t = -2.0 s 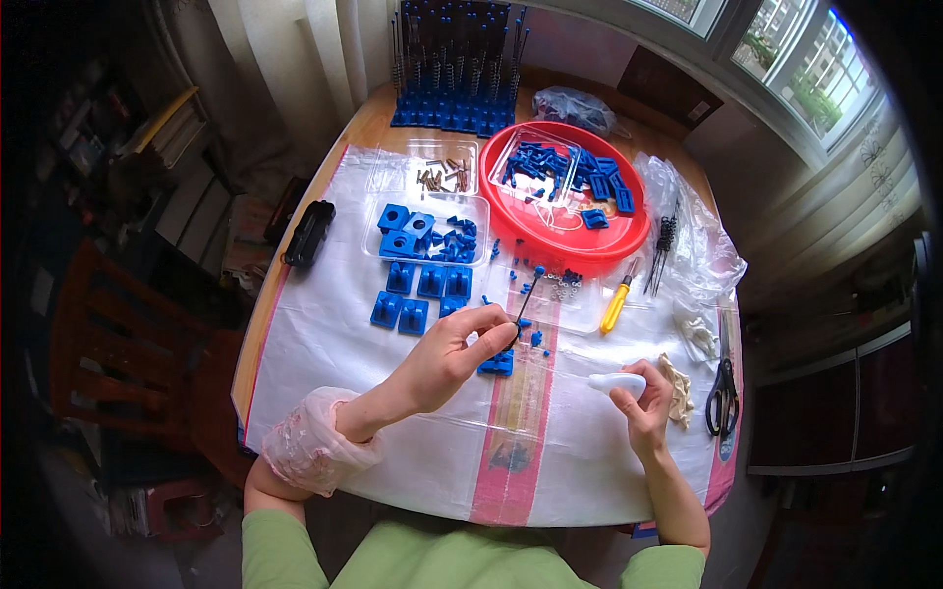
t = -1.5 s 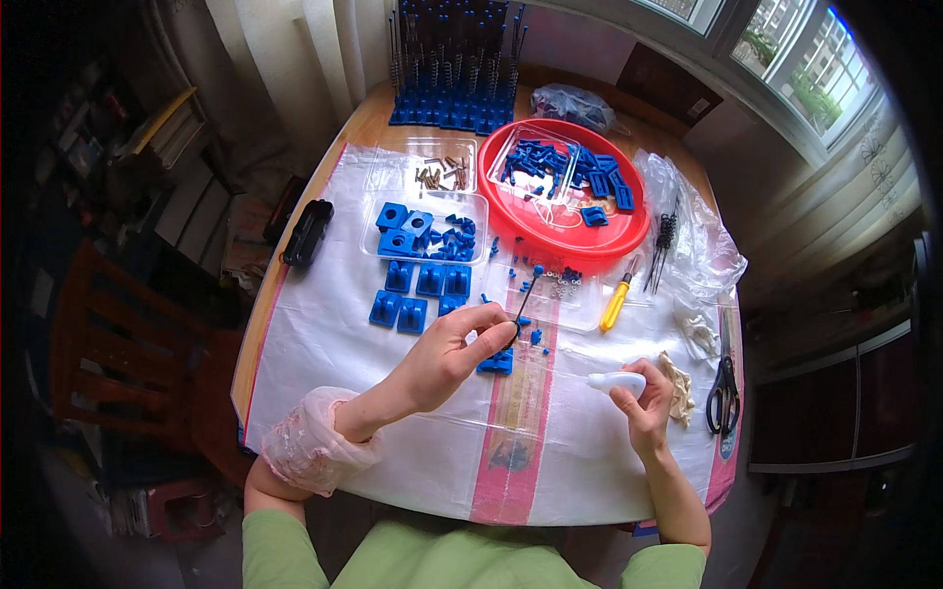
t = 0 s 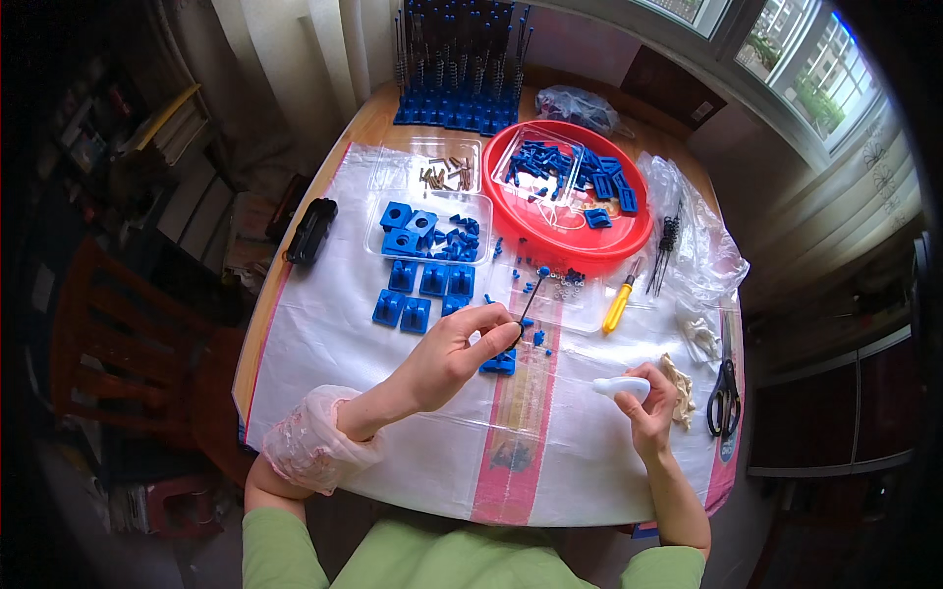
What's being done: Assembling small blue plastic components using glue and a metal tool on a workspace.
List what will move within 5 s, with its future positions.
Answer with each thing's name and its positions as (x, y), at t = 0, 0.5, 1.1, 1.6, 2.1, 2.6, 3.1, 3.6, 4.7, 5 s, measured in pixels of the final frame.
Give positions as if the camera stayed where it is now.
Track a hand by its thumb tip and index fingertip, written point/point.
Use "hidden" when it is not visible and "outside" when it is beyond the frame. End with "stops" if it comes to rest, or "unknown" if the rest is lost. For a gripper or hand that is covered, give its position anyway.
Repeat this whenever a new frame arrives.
small white glue bottle: (623, 387) (624, 385) (625, 386) (627, 390) (604, 435) stops
right hand: (615, 394)/(623, 386) (615, 391)/(624, 384) (617, 392)/(623, 385) (618, 399)/(626, 389) (590, 435)/(608, 424) stops

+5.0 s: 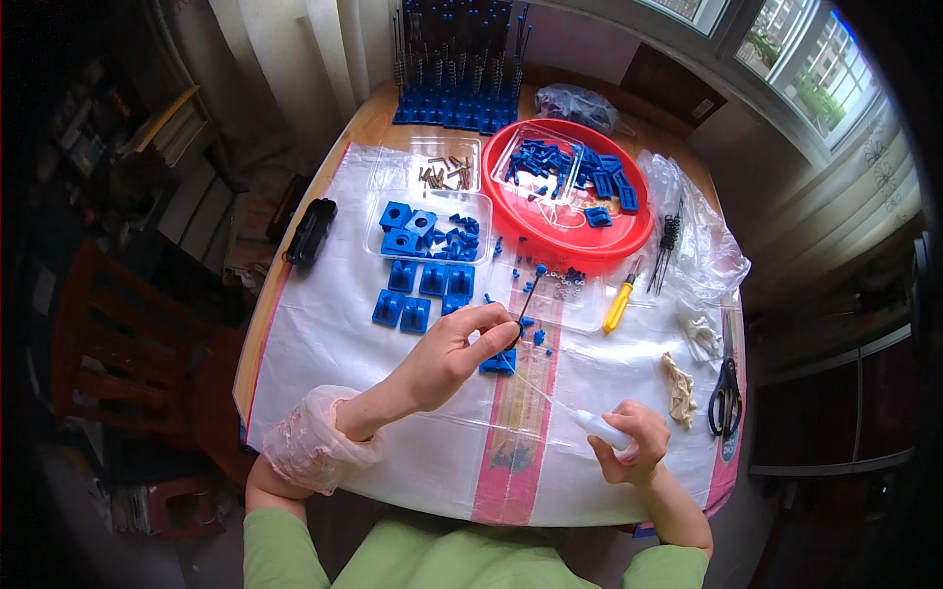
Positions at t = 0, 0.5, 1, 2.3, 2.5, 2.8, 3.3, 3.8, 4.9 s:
small white glue bottle: (604, 431) (608, 431) (632, 405) (622, 376) stops
right hand: (591, 431)/(607, 421) (594, 431)/(608, 421) (621, 412)/(632, 403) (620, 375)/(620, 380) stops

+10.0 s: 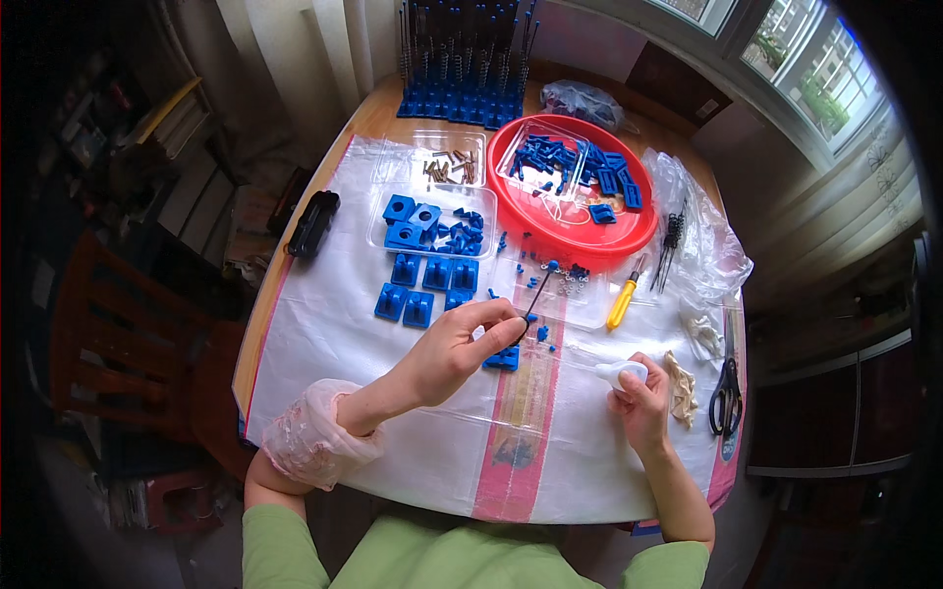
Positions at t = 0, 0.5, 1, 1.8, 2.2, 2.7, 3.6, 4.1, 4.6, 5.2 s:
small white glue bottle: (626, 373) (627, 373) (627, 376) (690, 363) (725, 354) (691, 358) (657, 335) (639, 323) stops
left hand: (518, 328)/(521, 336) (517, 328)/(519, 338) (517, 325)/(515, 344) (523, 329)/(523, 337) (524, 325)/(520, 339) (519, 324)/(517, 341) (517, 324)/(511, 340) (521, 325)/(516, 329) (520, 322)/(512, 319) (507, 352)/(499, 317)
right hand: (622, 371)/(627, 378) (623, 372)/(626, 377) (627, 374)/(630, 382) (719, 351)/(714, 329) (724, 358)/(720, 339) (674, 366)/(683, 350) (669, 349)/(687, 340) (521, 350)/(526, 327) (517, 349)/(516, 336) (520, 346)/(520, 335)

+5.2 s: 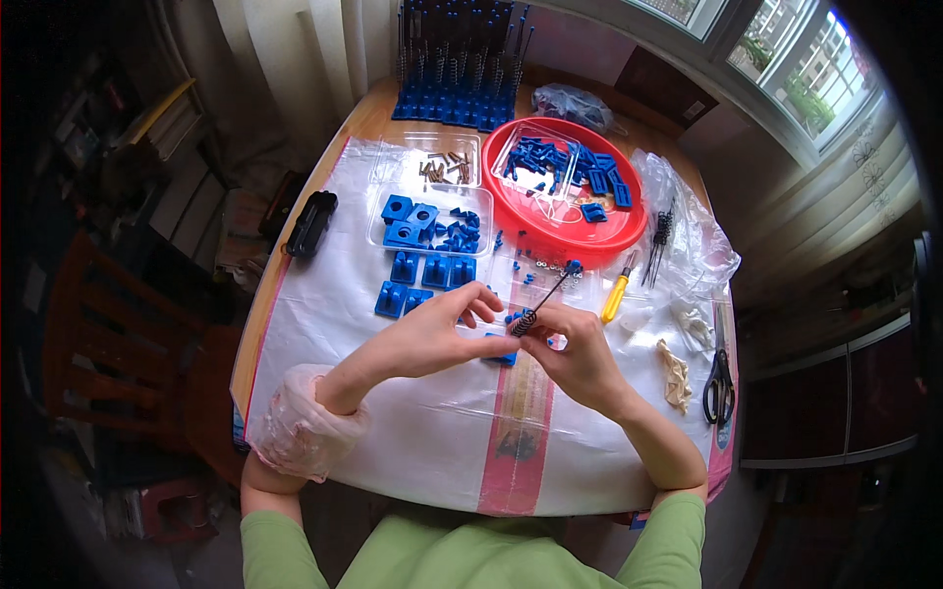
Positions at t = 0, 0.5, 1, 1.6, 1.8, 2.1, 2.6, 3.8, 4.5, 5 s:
left hand: (508, 346)/(498, 312) (493, 366)/(494, 334) (499, 363)/(494, 339) (500, 362)/(492, 338) (498, 362)/(491, 336) (495, 336)/(497, 318) (516, 336)/(508, 328) (526, 344)/(507, 339) (529, 344)/(511, 334) (524, 340)/(524, 331)
right hand: (520, 340)/(519, 329) (522, 345)/(517, 330) (521, 344)/(520, 333) (520, 342)/(522, 333) (518, 342)/(519, 334) (515, 342)/(515, 333) (514, 343)/(514, 333) (533, 343)/(535, 323) (645, 334)/(663, 304) (636, 324)/(646, 314)

